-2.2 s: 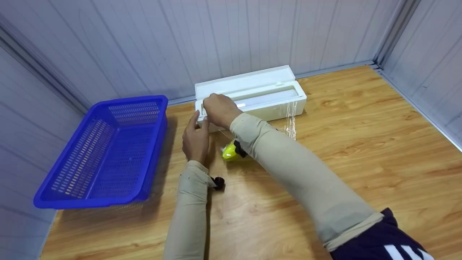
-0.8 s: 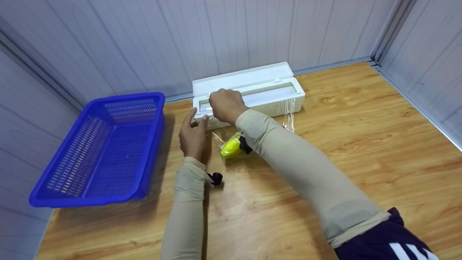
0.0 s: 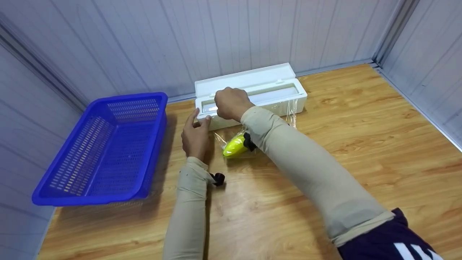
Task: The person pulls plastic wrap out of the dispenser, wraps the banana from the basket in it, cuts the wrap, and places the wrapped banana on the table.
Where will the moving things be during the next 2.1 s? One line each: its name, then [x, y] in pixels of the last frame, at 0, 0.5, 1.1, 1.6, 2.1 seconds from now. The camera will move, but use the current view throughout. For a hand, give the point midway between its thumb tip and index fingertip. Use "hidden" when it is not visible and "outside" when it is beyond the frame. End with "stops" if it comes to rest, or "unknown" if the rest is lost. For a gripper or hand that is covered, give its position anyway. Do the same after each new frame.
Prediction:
right hand: [220, 109] [218, 109] [223, 108] [231, 106] [235, 107]

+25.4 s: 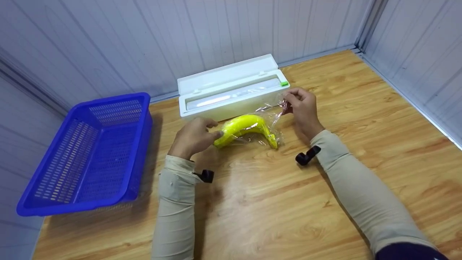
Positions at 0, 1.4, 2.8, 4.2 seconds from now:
clear plastic wrap sheet: [261, 121] [264, 122] [250, 126] [255, 129]
left hand: [220, 127] [241, 120] [241, 120] [245, 119]
right hand: [280, 93] [272, 94] [241, 117] [247, 113]

